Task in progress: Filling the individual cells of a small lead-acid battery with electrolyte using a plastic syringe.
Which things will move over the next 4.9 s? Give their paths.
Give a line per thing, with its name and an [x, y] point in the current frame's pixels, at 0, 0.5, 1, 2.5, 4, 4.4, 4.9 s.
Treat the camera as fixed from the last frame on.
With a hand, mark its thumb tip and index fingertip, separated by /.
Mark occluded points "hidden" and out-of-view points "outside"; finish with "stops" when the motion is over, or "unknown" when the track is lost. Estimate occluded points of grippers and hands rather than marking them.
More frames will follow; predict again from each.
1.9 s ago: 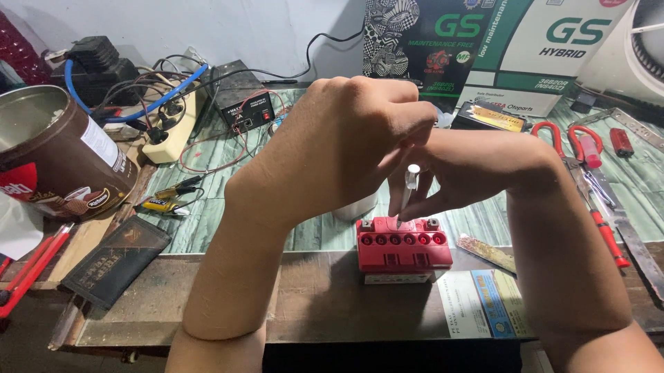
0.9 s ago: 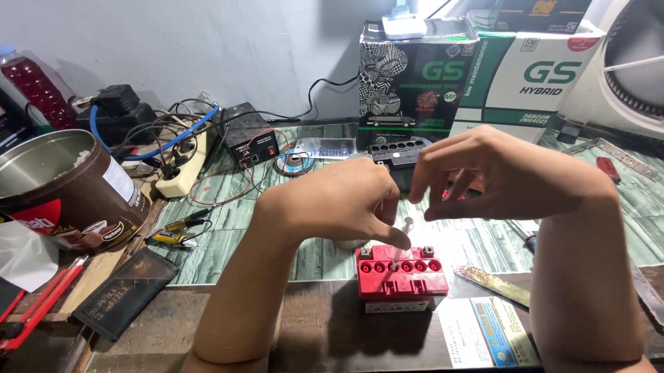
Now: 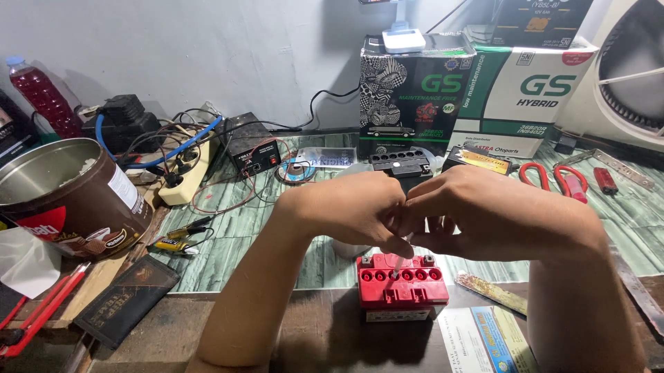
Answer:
left hand: [407, 257]/[378, 236] [408, 251]/[378, 242] [410, 250]/[372, 239] [411, 250]/[398, 244] [412, 249]/[374, 255] [412, 251]/[374, 261] [411, 251]/[379, 257]
right hand: [410, 237]/[400, 244] [406, 241]/[409, 242] [413, 233]/[418, 239] [405, 227]/[422, 221] [414, 211]/[426, 211] [412, 208]/[426, 210] [420, 195]/[430, 206]

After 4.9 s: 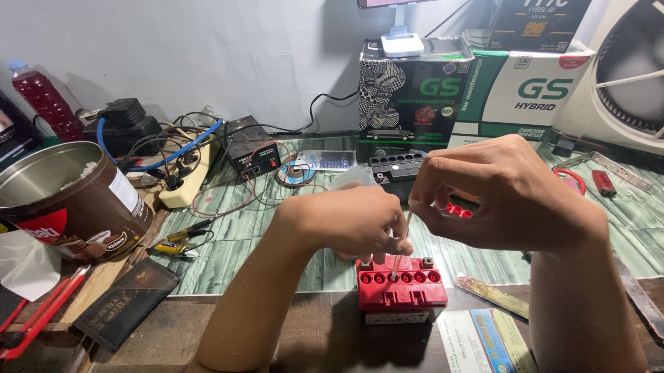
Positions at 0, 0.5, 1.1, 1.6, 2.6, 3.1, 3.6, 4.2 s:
clear plastic syringe: [400, 247] [402, 245] [401, 245] [383, 164] [341, 122] [352, 140] [363, 147] [355, 163]
left hand: [409, 253]/[377, 259] [407, 253]/[382, 260] [408, 255]/[380, 258] [394, 176]/[394, 176] [346, 127]/[327, 33] [352, 145]/[373, 70] [366, 142]/[394, 95] [369, 149]/[390, 129]
right hand: [417, 197]/[426, 208] [414, 198]/[429, 201] [416, 188]/[429, 192] [445, 160]/[454, 159] [468, 146]/[483, 146] [460, 160]/[472, 157] [452, 172]/[462, 166] [451, 181]/[458, 169]

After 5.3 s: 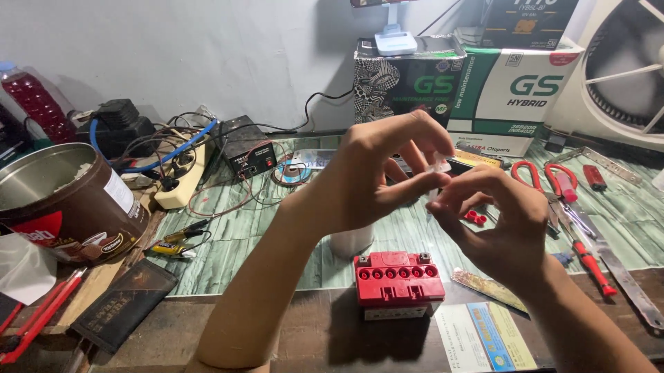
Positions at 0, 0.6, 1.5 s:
clear plastic syringe: [438, 181] [439, 225] [420, 244]
left hand: [448, 182]/[446, 158] [470, 221]/[464, 207] [435, 235]/[430, 228]
right hand: [428, 207]/[445, 195] [430, 230]/[436, 230] [417, 260]/[417, 259]

